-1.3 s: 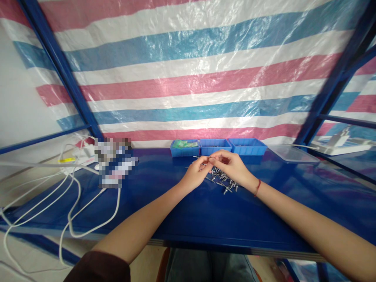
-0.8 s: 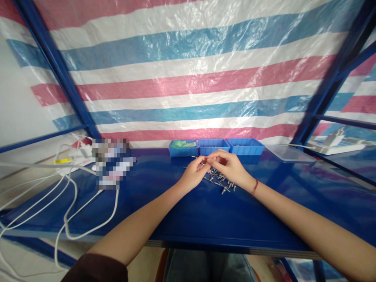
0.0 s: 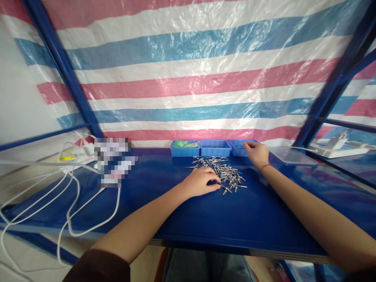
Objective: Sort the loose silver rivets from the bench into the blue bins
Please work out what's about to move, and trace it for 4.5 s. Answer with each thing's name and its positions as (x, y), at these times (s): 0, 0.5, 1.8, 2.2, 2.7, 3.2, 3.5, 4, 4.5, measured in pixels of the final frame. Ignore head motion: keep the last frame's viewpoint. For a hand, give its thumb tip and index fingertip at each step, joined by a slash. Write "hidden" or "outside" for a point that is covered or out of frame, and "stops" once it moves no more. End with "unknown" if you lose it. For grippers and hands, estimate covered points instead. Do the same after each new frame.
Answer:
silver rivet: (221, 185) (215, 172) (209, 158) (208, 159) (244, 146) hidden hidden hidden hidden
silver rivet: hidden (224, 185) (224, 185) (224, 185) (224, 185) (224, 187) (213, 167) (210, 159) (209, 159)
left hand: (220, 186)/(221, 184) (215, 172)/(217, 175) (211, 160)/(210, 160) (209, 159)/(207, 159) (220, 186)/(220, 185) (223, 188)/(222, 188) (213, 169)/(214, 173) (210, 161)/(209, 163) (208, 157)/(207, 157)
right hand: (243, 143)/(242, 146) (235, 146)/(233, 149) (211, 160)/(209, 159) (213, 160)/(210, 161) (243, 145)/(242, 147) (237, 145)/(236, 144) (219, 158)/(215, 158) (213, 157)/(211, 155) (209, 163)/(208, 165)

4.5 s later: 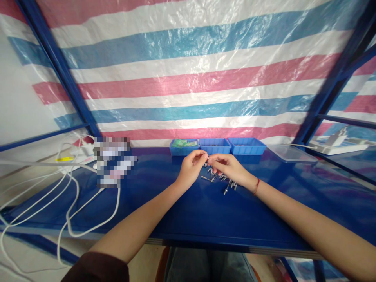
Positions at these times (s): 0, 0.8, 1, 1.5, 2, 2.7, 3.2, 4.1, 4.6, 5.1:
silver rivet: (208, 158) (210, 154) (211, 156) (245, 144) hidden hidden hidden hidden hidden hidden
silver rivet: (206, 179) (206, 179) (206, 179) (207, 176) (209, 172) (210, 158) (207, 156) (238, 144) hidden hidden
silver rivet: hidden hidden hidden hidden hidden (211, 177) (211, 177) (211, 177) (210, 167) (210, 156)
left hand: (207, 156)/(207, 156) (207, 156)/(207, 154) (208, 157)/(209, 155) (214, 178)/(214, 174) (209, 173)/(208, 176) (210, 158)/(211, 160) (210, 158)/(207, 158) (212, 174)/(211, 170) (209, 168)/(209, 171) (211, 158)/(212, 161)
right hand: (209, 162)/(207, 164) (214, 154)/(214, 155) (216, 157)/(216, 158) (246, 141)/(246, 145) (230, 148)/(227, 150) (211, 159)/(208, 159) (213, 157)/(210, 157) (236, 144)/(235, 148) (228, 149)/(227, 153) (212, 158)/(209, 159)

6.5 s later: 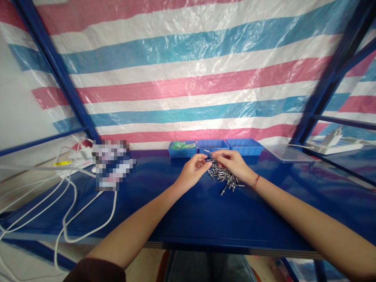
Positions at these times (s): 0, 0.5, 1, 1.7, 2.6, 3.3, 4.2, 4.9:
silver rivet: (209, 152) (240, 144) hidden hidden hidden hidden hidden hidden
silver rivet: (223, 190) (223, 190) (218, 184) (207, 159) (206, 160) (207, 158) hidden hidden
left hand: (210, 165)/(208, 160) (223, 190)/(221, 183) (217, 185)/(218, 188) (207, 163)/(208, 163) (209, 164)/(209, 164) (209, 162)/(207, 162) (222, 188)/(228, 184) (219, 183)/(222, 184)
right hand: (215, 154)/(212, 156) (240, 143)/(240, 146) (229, 148)/(228, 147) (209, 162)/(206, 161) (208, 161)/(206, 161) (210, 161)/(207, 160) (231, 146)/(231, 145) (224, 151)/(222, 149)

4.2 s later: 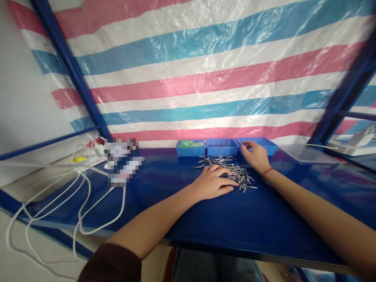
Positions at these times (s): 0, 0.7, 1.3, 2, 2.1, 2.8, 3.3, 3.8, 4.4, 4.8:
silver rivet: hidden (229, 182) (215, 161) (214, 161) (213, 161) (250, 140) hidden hidden hidden hidden
silver rivet: hidden hidden hidden hidden hidden hidden (227, 180) (220, 166) (221, 165) (251, 138)
left hand: (233, 189)/(239, 185) (229, 183)/(232, 184) (214, 166)/(217, 165) (217, 165)/(218, 166) (217, 165)/(218, 166) (224, 172)/(225, 170) (227, 179)/(226, 181) (218, 167)/(219, 168) (220, 169)/(218, 166) (231, 196)/(231, 190)
right hand: (242, 145)/(242, 144) (234, 150)/(232, 148) (218, 160)/(215, 159) (216, 162)/(214, 161) (216, 162)/(214, 161) (248, 139)/(247, 143) (246, 145)/(242, 147) (224, 167)/(221, 167) (228, 162)/(226, 164) (252, 137)/(251, 140)

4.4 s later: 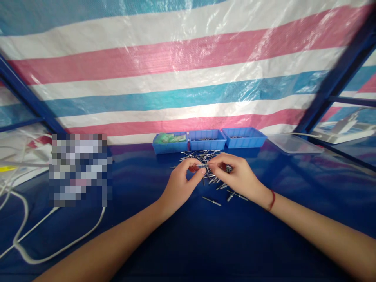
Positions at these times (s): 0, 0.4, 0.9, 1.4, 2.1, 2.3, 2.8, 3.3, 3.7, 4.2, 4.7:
silver rivet: (203, 166) (239, 129) hidden hidden hidden hidden hidden hidden hidden hidden hidden
silver rivet: (212, 201) (213, 200) (197, 161) (197, 160) (198, 164) (197, 164) (239, 132) hidden hidden hidden hidden
silver rivet: hidden hidden hidden hidden hidden hidden hidden (217, 189) (212, 187) (198, 163) (203, 165)
left hand: (203, 171)/(201, 167) (215, 207)/(216, 197) (196, 166)/(198, 165) (196, 164)/(196, 161) (197, 164)/(195, 163) (197, 164)/(196, 163) (219, 201)/(224, 185) (215, 193)/(214, 190) (213, 189)/(211, 189) (196, 164)/(199, 165) (202, 169)/(205, 171)
right hand: (212, 163)/(209, 165) (240, 128)/(239, 131) (204, 164)/(201, 162) (200, 167)/(198, 166) (198, 171)/(194, 173) (198, 170)/(195, 169) (239, 134)/(238, 133) (251, 135)/(251, 133) (242, 136)/(241, 133) (205, 169)/(201, 164) (205, 170)/(204, 167)

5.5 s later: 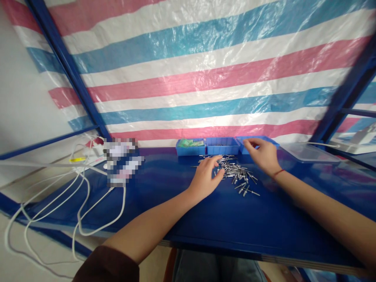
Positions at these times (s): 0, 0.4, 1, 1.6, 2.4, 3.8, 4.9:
silver rivet: hidden (224, 181) (218, 168) (219, 164) (252, 140) hidden hidden
left hand: (224, 172)/(223, 160) (225, 182)/(224, 182) (217, 171)/(217, 172) (220, 165)/(219, 163) (229, 185)/(229, 178) (216, 162)/(218, 160) (218, 162)/(219, 161)
right hand: (245, 142)/(243, 146) (260, 140)/(260, 146) (223, 169)/(220, 172) (221, 168)/(218, 171) (251, 141)/(251, 142) (221, 167)/(219, 164) (224, 163)/(223, 160)

